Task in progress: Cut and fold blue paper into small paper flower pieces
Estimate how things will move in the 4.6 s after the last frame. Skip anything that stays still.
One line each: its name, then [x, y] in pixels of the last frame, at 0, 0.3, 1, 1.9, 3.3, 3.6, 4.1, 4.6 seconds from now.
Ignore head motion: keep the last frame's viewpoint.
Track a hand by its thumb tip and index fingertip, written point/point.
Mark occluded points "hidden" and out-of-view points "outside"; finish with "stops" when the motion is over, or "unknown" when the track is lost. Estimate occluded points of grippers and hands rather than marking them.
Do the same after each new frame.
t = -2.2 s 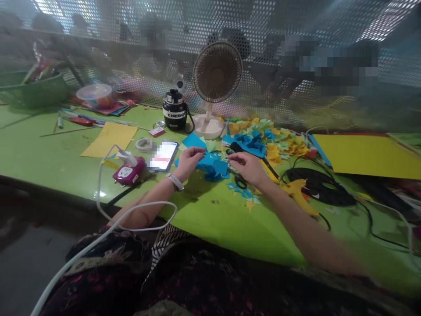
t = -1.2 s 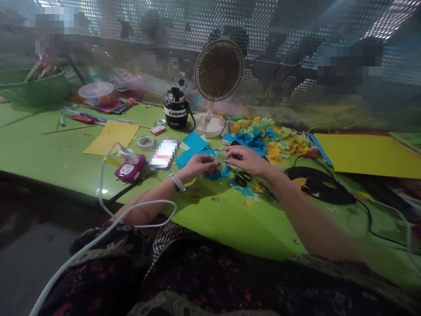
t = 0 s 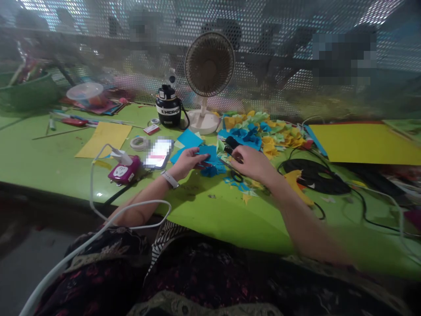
black-handled scissors: [236, 175] [235, 170] [238, 163] [227, 173] stops
small blue paper square: [209, 153] [208, 154] [208, 153] [202, 147] [204, 149] [203, 149] [204, 151] [205, 152]
right hand: [230, 161]/[230, 158] [238, 176]/[239, 171] [237, 169]/[242, 167] [216, 174]/[224, 174] stops

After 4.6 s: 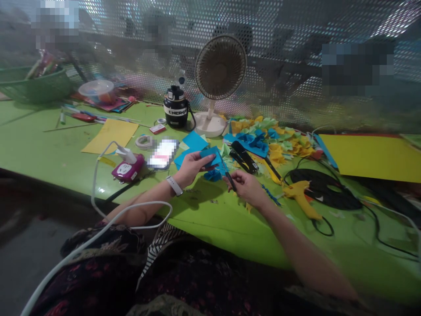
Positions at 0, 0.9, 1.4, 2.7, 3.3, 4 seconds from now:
black-handled scissors: [230, 179] [228, 182] [225, 182] [242, 168] hidden hidden
small blue paper square: [210, 156] [208, 164] [209, 165] [210, 165] [215, 172] [247, 191]
small folded blue paper flower piece: hidden hidden hidden hidden [225, 173] [254, 162]
left hand: [217, 155]/[213, 158] [210, 157]/[211, 146] [210, 158]/[214, 149] [209, 159]/[212, 147] [218, 166]/[221, 155] [248, 182]/[251, 177]
right hand: [220, 179]/[230, 183] [217, 180]/[226, 186] [215, 182]/[225, 187] [239, 174]/[247, 177] [223, 176]/[227, 178] [254, 160]/[254, 167]

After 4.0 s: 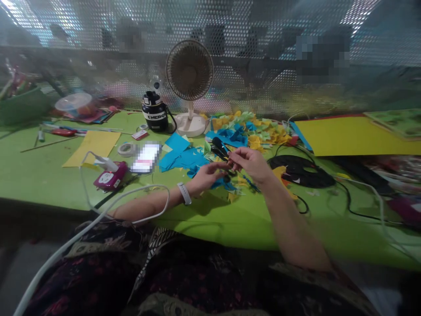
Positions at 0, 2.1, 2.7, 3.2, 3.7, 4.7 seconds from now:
yellow hot glue gun: [281, 176] [278, 177] [293, 165] [247, 151] [216, 163] [217, 171]
small blue paper square: [224, 183] [208, 179] stops
small folded blue paper flower piece: [228, 154] [190, 156] [193, 160] [197, 163] [200, 168] [194, 159]
left hand: [227, 174]/[230, 169] [186, 161]/[187, 158] [193, 162]/[194, 163] [196, 165]/[194, 166] [201, 169]/[198, 170] [195, 163]/[188, 165]
right hand: [226, 152]/[230, 160] [281, 188]/[285, 181] [287, 176]/[298, 170] [232, 162]/[239, 159] [207, 174]/[213, 170] [207, 180]/[211, 180]

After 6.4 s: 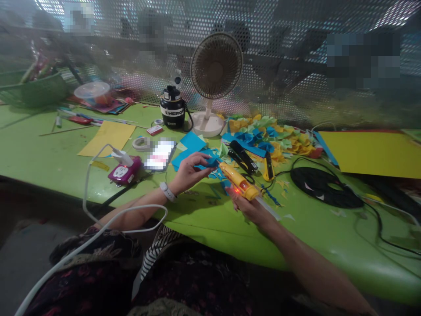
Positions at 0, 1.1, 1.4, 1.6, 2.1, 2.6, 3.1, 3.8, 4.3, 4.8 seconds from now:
yellow hot glue gun: [238, 181] [258, 179] [284, 173] [304, 187] [301, 191] stops
small folded blue paper flower piece: [213, 162] [210, 158] [209, 158] [209, 158] [209, 158] [208, 156] [209, 168] [220, 186] [220, 182] [218, 175]
left hand: [215, 170]/[206, 170] [211, 165]/[205, 167] [211, 164]/[205, 165] [211, 164]/[205, 164] [209, 163]/[206, 163] [208, 161]/[206, 161] [208, 171]/[206, 170] [221, 192]/[218, 186] [221, 184]/[217, 187] [218, 171]/[217, 173]
right hand: [222, 188]/[231, 193] [240, 181]/[252, 182] [276, 183]/[285, 182] [292, 192]/[301, 192] [265, 186]/[261, 184] [220, 196]/[220, 192] [217, 203]/[218, 200] [225, 190]/[227, 193] [255, 168]/[254, 169] [272, 190]/[271, 190]

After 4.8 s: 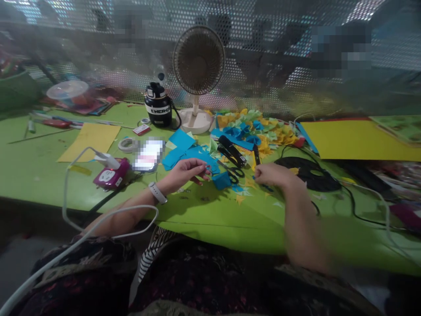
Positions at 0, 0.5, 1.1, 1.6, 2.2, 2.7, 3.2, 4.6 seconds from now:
left hand: [207, 167]/[206, 169] [207, 164]/[207, 165] [208, 169]/[211, 164] [209, 170]/[212, 165] [207, 165]/[208, 167] [207, 165]/[207, 167] [209, 169]/[209, 171] [214, 174]/[213, 173]
right hand: [260, 181]/[259, 181] [220, 175]/[219, 173] [215, 177]/[216, 175] [214, 179]/[215, 176] [212, 178]/[214, 173] [213, 167]/[217, 166] [212, 167]/[217, 165] [215, 166]/[216, 170]

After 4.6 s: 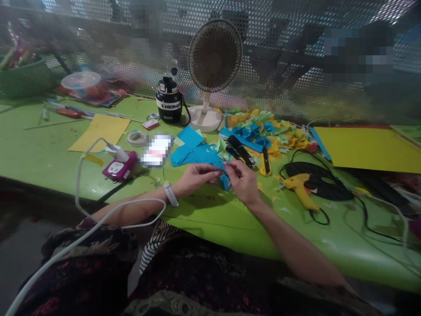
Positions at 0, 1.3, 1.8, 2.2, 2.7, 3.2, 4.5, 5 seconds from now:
left hand: [223, 173]/[221, 173] [222, 176]/[219, 176] [221, 175]/[217, 177] [216, 166]/[209, 168] [217, 166]/[211, 169] [216, 166]/[208, 169] [215, 167]/[213, 165] [214, 164]/[209, 164]
right hand: [224, 165]/[224, 169] [224, 168]/[223, 171] [224, 167]/[221, 164] [221, 172]/[219, 173] [218, 173]/[215, 174] [215, 176]/[215, 172] [221, 170]/[221, 180] [222, 172]/[219, 170]

